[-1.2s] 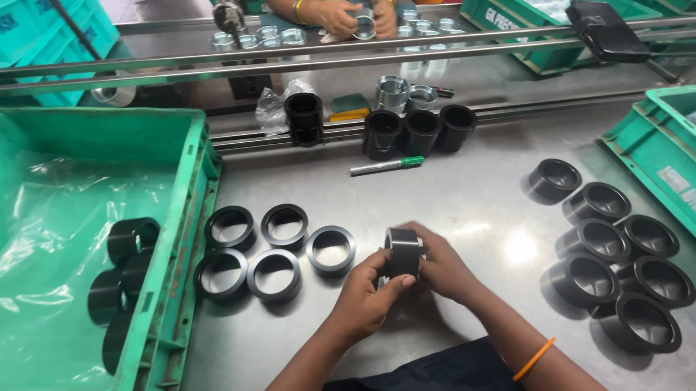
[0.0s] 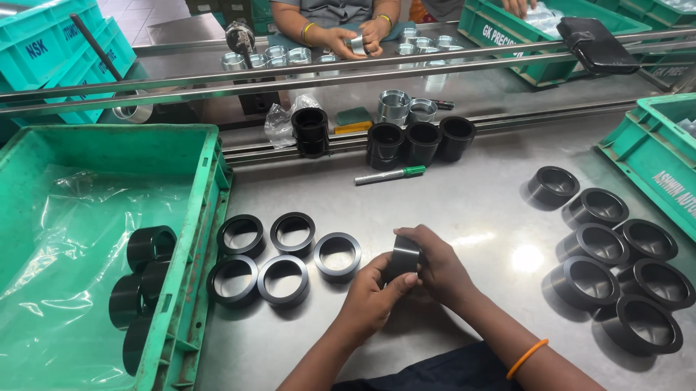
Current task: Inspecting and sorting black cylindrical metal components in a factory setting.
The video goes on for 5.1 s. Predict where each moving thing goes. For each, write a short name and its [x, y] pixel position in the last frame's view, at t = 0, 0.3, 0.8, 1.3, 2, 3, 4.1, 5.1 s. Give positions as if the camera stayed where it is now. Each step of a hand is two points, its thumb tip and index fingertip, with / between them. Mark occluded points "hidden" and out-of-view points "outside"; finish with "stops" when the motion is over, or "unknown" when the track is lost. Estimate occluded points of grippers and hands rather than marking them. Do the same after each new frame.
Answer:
black metal ring: [403, 258] [385, 247] [377, 264] [385, 280] [402, 306] [384, 282] [400, 252] [337, 216]
black metal ring: hidden hidden hidden hidden [538, 239] [538, 239] [538, 239] [532, 226]
left hand: [415, 276]/[417, 265] [350, 242]/[377, 242] [346, 238]/[380, 229] [359, 258]/[401, 259] [396, 296]/[382, 228] [359, 252]/[374, 242] [392, 269]/[369, 236] [363, 250]/[333, 225]
right hand: [405, 256]/[398, 232] [400, 251]/[396, 229] [395, 287]/[381, 244] [428, 266]/[420, 287] [444, 257]/[417, 263] [375, 320]/[398, 230] [386, 279]/[411, 213] [504, 232]/[501, 214]

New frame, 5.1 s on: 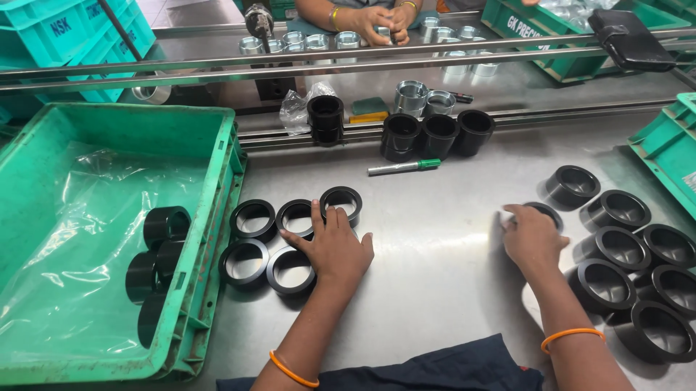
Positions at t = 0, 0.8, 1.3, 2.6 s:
black metal ring: [539, 220] [425, 241] [427, 238] [391, 226]
left hand: [365, 240]/[336, 214] [438, 273]/[437, 258] [434, 273]/[435, 263] [357, 228]/[380, 231]
right hand: [510, 226]/[508, 207] [418, 251]/[401, 242] [413, 249]/[409, 221] [400, 244]/[399, 227]

